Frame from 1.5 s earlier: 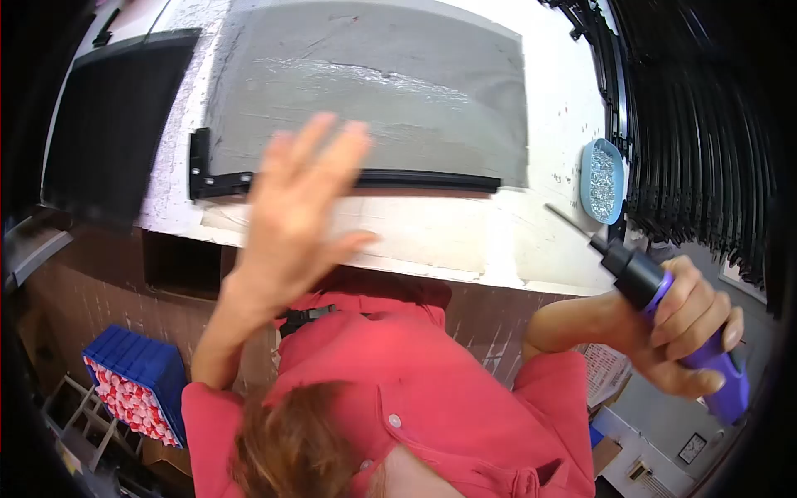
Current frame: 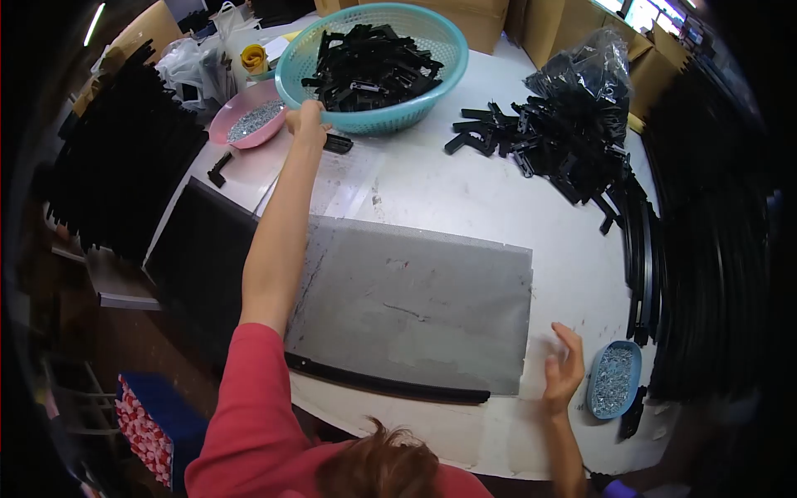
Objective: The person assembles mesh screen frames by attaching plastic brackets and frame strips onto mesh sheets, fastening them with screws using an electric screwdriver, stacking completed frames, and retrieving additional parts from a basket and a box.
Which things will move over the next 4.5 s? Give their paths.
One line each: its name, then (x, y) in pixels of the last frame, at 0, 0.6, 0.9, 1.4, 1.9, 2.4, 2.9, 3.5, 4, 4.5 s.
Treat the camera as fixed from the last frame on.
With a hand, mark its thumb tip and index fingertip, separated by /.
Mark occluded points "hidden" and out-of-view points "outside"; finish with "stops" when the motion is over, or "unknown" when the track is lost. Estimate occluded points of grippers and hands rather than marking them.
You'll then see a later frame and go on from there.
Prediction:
teal plastic basket: (371, 67) (385, 64) (379, 74) (376, 70) (372, 67) (389, 71) (358, 138) stops
pile of black plastic brackets: (371, 68) (390, 77) (387, 84) (357, 154) (332, 190) (338, 191) (325, 187) (341, 185) stops
left hand: (320, 106)/(315, 103) (311, 119)/(309, 112) (327, 187)/(325, 161) (340, 127)/(309, 95) (300, 173)/(300, 134) (286, 168)/(277, 153) (366, 203)/(366, 202) (299, 230)/(310, 203) (297, 236)/(320, 217) (257, 179)/(237, 169)
right hand: (541, 361)/(558, 330) (413, 131)/(415, 135) (427, 138)/(431, 138) (433, 136)/(431, 129) (436, 99)/(439, 104) (446, 82)/(451, 103) (434, 107)/(426, 89) (421, 418)/(421, 400) (438, 427)/(435, 414) (443, 446)/(437, 435)

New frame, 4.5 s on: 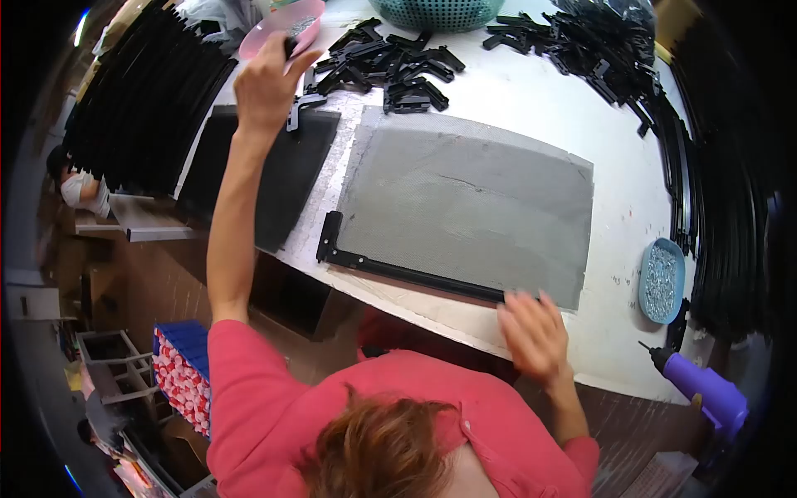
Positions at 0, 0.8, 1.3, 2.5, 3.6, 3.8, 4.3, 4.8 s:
mesh sheet with black frame strip: (461, 205) (461, 205) (470, 218) (482, 206) (516, 206) (516, 206) (516, 206) (500, 200)
black L-shaped corner bracket: (291, 47) (405, 128) (607, 291) (607, 290) (603, 304) (595, 307) (589, 311) (598, 293)
left hand: (313, 47)/(289, 45) (398, 137)/(398, 136) (519, 317)/(530, 276) (515, 269)/(516, 252) (589, 327)/(586, 295) (585, 331)/(579, 298) (581, 324)/(596, 292) (499, 273)/(511, 247)
right hand: (509, 328)/(504, 312) (669, 319)/(643, 254) (616, 283)/(621, 258) (598, 310)/(613, 264) (628, 306)/(574, 281) (620, 305)/(563, 283) (605, 320)/(551, 296) (594, 309)/(603, 263)

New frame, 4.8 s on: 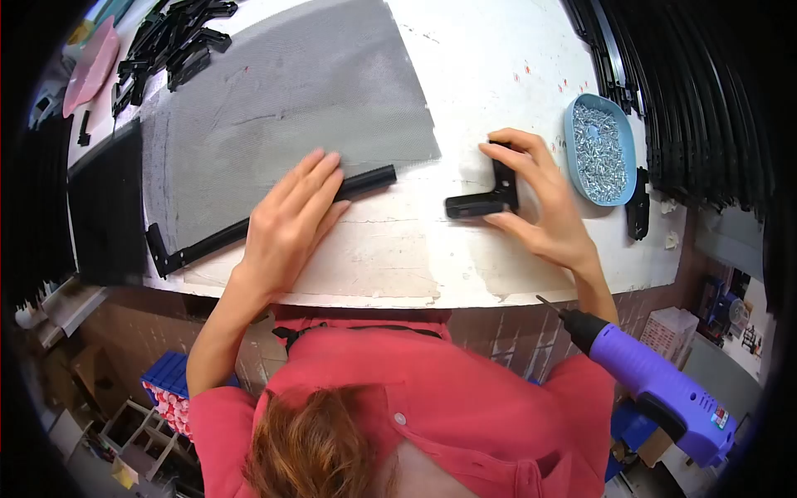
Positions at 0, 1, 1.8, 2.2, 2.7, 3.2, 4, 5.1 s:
mesh sheet with black frame strip: (286, 124) (312, 122) (303, 133) (302, 142) (302, 142) (300, 142) (288, 163) (288, 163)
black L-shaped corner bracket: (496, 194) (452, 173) (450, 165) (450, 165) (448, 174) (444, 178) (436, 207) (436, 207)
left hand: (338, 210)/(334, 174) (348, 213)/(346, 194) (333, 228)/(354, 188) (352, 216)/(376, 181) (347, 225)/(361, 191) (364, 227)/(380, 192) (366, 251)/(370, 219) (545, 231)/(547, 208)
right hand: (499, 216)/(488, 149) (447, 196)/(467, 102) (465, 203)/(442, 180) (464, 198)/(438, 177) (460, 207)/(437, 185) (462, 198)/(443, 167) (585, 163)/(589, 149) (609, 122)/(611, 127)

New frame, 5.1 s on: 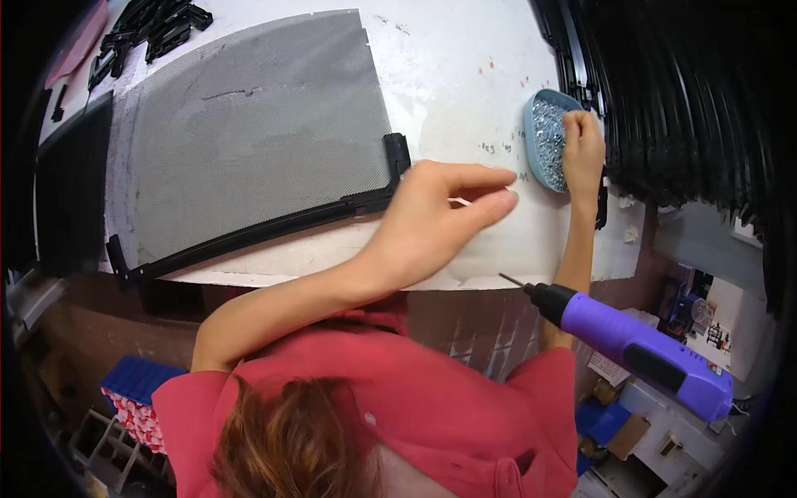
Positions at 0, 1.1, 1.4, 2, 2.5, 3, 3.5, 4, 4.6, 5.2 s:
purple electric screwdriver: (629, 345) (629, 345) (629, 345) (554, 320) (518, 334) (492, 334) (530, 183) (479, 175) (466, 169) (459, 164)
small silver screw: hidden hidden hidden (397, 270) (400, 276) (405, 278) (404, 186) (389, 192) stops
left hand: (507, 199)/(508, 182) (451, 242)/(460, 250) (397, 305)/(400, 296) (368, 269)/(379, 267) (359, 262)/(372, 262) (366, 271)/(373, 275) (369, 213)/(368, 191) stops
right hand: (569, 113)/(570, 120) (447, 252)/(436, 222) (661, 372)/(671, 332) (548, 457)/(603, 378) outside/(551, 431) (494, 484)/(505, 406) (629, 263)/(565, 138) (480, 236)/(468, 137) (453, 233)/(454, 146) (445, 220)/(455, 145)

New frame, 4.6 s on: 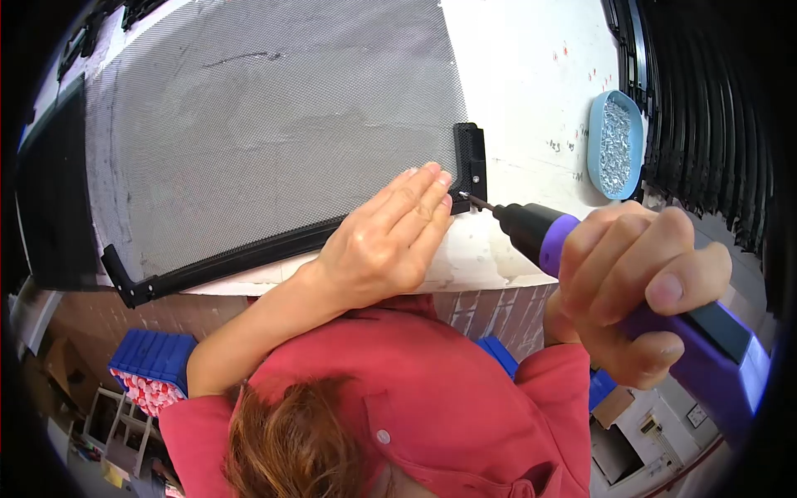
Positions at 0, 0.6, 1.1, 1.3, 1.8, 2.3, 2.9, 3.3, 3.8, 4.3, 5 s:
purple electric screwdriver: (635, 296) (629, 285) (632, 326) (681, 379) (690, 377) (689, 361) (687, 311) (673, 296) (677, 374) (681, 354) (671, 312)
mesh sheet with black frame strip: (280, 124) (280, 124) (275, 117) (268, 107) (287, 92) stops
right hand: (628, 392)/(654, 303) (622, 373)/(650, 295) (560, 405)/(603, 351) (668, 480)/(692, 453) (701, 435)/(734, 362) (701, 430)/(721, 350) (692, 370)/(680, 259) (654, 301)/(641, 241) (681, 456)/(708, 364) (692, 446)/(714, 327) (706, 382)/(651, 239)

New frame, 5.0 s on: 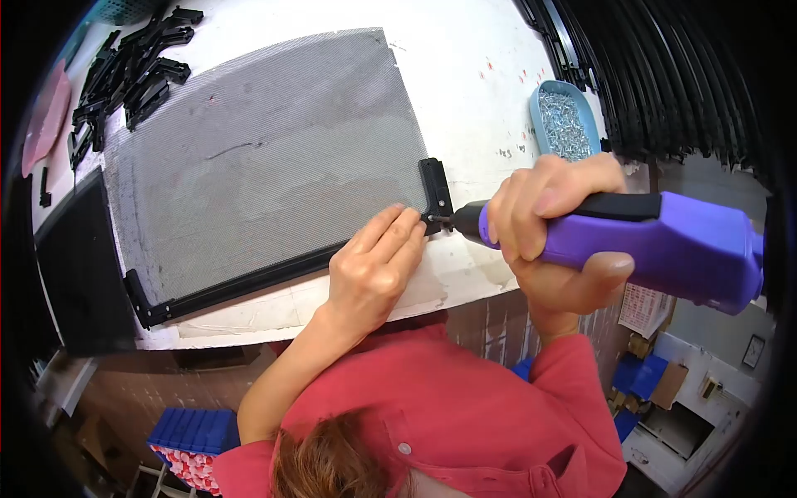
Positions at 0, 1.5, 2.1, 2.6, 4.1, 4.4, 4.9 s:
purple electric screwdriver: (610, 239) (614, 247) (612, 266) (642, 264) (605, 224) (668, 241) (647, 252)
left hand: (414, 238)/(418, 226) (432, 236)/(430, 227) (430, 236)/(428, 229) (429, 233)/(428, 226) (427, 240)/(428, 227) (424, 240)/(426, 232) (422, 279)/(408, 282)
right hand: (647, 272)/(547, 185) (647, 295)/(541, 191) (547, 234)/(564, 191) (652, 284)/(658, 217) (624, 360)/(568, 186) (689, 431)/(699, 240) (641, 469)/(701, 223)

